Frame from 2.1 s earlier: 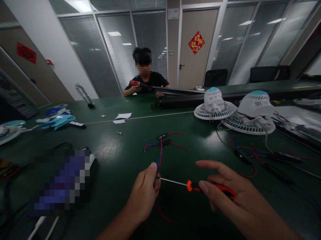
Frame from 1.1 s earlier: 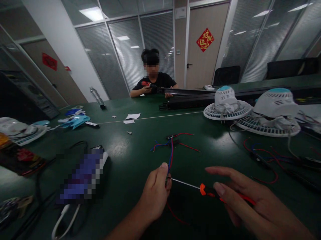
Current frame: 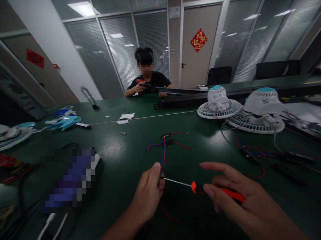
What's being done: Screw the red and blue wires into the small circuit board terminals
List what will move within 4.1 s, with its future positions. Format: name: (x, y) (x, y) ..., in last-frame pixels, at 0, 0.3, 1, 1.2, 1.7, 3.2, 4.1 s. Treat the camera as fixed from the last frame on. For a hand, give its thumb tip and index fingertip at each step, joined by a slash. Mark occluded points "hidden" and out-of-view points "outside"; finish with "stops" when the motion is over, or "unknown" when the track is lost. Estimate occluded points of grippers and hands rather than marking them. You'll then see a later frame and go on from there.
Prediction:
right hand: (172, 182)/(165, 167) (172, 182)/(164, 166) (172, 186)/(164, 167) (172, 185)/(163, 167) (176, 184)/(164, 173) (175, 187)/(168, 172) (175, 189)/(167, 171)

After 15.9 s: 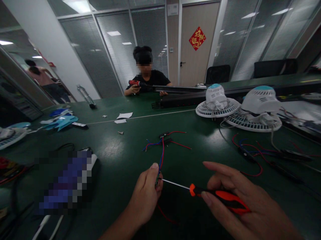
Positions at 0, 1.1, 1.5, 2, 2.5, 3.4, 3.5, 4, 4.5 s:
right hand: (176, 190)/(171, 167) (177, 190)/(167, 170) (175, 189)/(166, 168) (174, 190)/(168, 167) (175, 192)/(169, 170) (173, 192)/(168, 169) (175, 193)/(168, 170) (173, 192)/(168, 168) (177, 192)/(162, 173)

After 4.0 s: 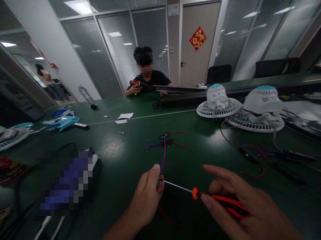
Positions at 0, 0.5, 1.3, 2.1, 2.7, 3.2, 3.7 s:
right hand: (174, 193)/(169, 168) (179, 193)/(164, 173) (174, 191)/(166, 172) (174, 195)/(169, 171) stops

